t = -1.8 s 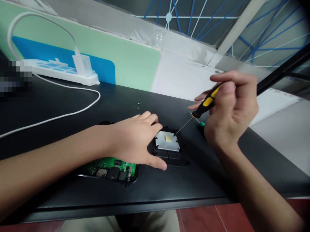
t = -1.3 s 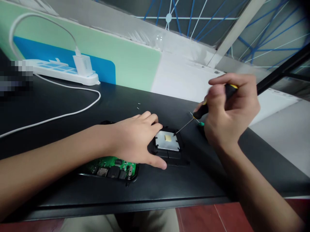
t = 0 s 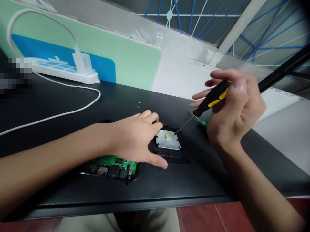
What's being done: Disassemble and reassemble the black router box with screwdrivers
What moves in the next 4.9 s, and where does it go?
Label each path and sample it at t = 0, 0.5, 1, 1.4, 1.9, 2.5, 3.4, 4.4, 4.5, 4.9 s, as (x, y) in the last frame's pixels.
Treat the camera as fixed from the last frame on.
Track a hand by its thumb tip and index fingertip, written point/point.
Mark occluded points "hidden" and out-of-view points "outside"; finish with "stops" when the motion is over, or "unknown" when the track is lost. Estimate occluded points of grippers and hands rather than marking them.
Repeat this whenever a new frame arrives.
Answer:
black and yellow screwdriver: (205, 105) (204, 107) (198, 104) (191, 90) (177, 99) (191, 103) (200, 115) (199, 118) stops
left hand: (168, 165)/(160, 133) (168, 165)/(160, 132) (166, 166)/(159, 133) (168, 167)/(159, 136) (170, 167)/(159, 135) (148, 101)/(146, 99) (169, 128)/(167, 130) (180, 133)/(180, 135) (180, 130)/(181, 134) (168, 131)/(172, 142)
right hand: (238, 77)/(213, 75) (213, 78)/(207, 86) (202, 89)/(207, 66) (190, 91)/(215, 85) (177, 96)/(193, 94) (200, 86)/(202, 87) (214, 89)/(205, 94) (209, 91)/(200, 97) stops

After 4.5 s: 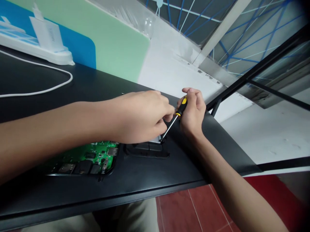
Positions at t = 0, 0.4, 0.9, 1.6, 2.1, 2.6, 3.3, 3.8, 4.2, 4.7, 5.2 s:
black and yellow screwdriver: (179, 113) (179, 113) (179, 113) (181, 113) (184, 112) (187, 110) (192, 106) (189, 111) (188, 104) (190, 105) (190, 106)
black router cover with metal plate: (148, 146) (149, 140) (153, 144) (154, 142) (153, 144) (154, 143) (149, 137) stops
left hand: (162, 123)/(163, 126) (151, 123)/(154, 135) (148, 135)/(158, 145) (147, 134)/(158, 144) (147, 138)/(157, 145) (149, 141)/(153, 143) (142, 148)/(147, 130) (142, 153)/(147, 128) stops
right hand: (190, 87)/(183, 92) (190, 86)/(183, 92) (190, 85)/(184, 92) (193, 85)/(186, 91) (205, 83)/(194, 84) unknown

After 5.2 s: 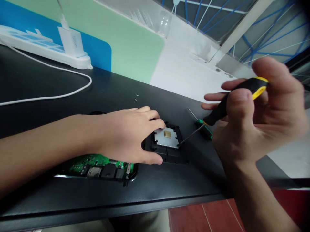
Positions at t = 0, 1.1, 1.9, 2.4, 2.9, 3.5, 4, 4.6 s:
black and yellow screwdriver: (220, 111) hidden (218, 109) (225, 114) (232, 123) (227, 117) (224, 111) (195, 100)
left hand: (160, 159)/(160, 132) (161, 158)/(160, 132) (161, 159)/(161, 132) (161, 159)/(161, 132) (161, 158)/(162, 132) (160, 158)/(162, 131) (159, 160)/(161, 132) (150, 86)/(148, 89)

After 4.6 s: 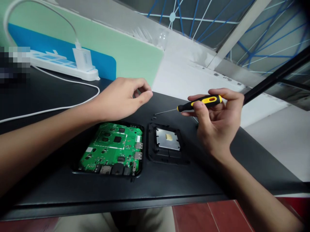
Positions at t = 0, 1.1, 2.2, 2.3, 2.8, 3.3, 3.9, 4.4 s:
black and yellow screwdriver: (191, 106) (200, 107) (194, 112) stops
left hand: (151, 94)/(149, 97) (149, 106)/(152, 109) (150, 117)/(152, 127) (150, 117)/(153, 127) (150, 118)/(153, 128) (151, 123)/(153, 135) stops
right hand: (196, 102)/(211, 95) (213, 96)/(223, 88) (207, 98)/(211, 92) (208, 98)/(213, 91) (210, 99)/(214, 92) (214, 101)/(216, 93) (212, 98)/(215, 92) (210, 98)/(213, 93)

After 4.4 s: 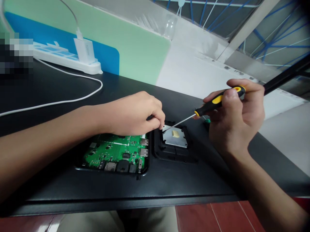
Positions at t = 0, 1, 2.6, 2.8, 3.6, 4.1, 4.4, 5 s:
black and yellow screwdriver: (206, 108) (208, 108) (201, 88) (201, 91) (200, 91) (200, 91) (207, 91) (201, 98)
right hand: (227, 91)/(230, 84) (229, 89)/(234, 82) (197, 84)/(223, 37) (228, 73)/(227, 29) unknown

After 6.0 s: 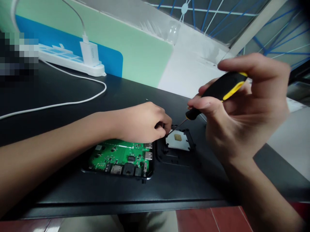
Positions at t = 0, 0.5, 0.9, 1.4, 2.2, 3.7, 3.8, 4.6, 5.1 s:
black and yellow screwdriver: (208, 97) (200, 100) (199, 102) (200, 101) (194, 100) hidden hidden hidden (214, 111)
black router base with green circuit board: (122, 153) (122, 153) (122, 153) (122, 153) (122, 153) hidden hidden (154, 136) (158, 139)
right hand: (192, 106)/(222, 58) (206, 94)/(221, 56) (198, 94)/(217, 59) (208, 88)/(219, 58) (191, 99)/(191, 93) (182, 105)/(184, 99) (182, 104)/(184, 99) (183, 100)/(180, 97) (175, 141)/(171, 121)

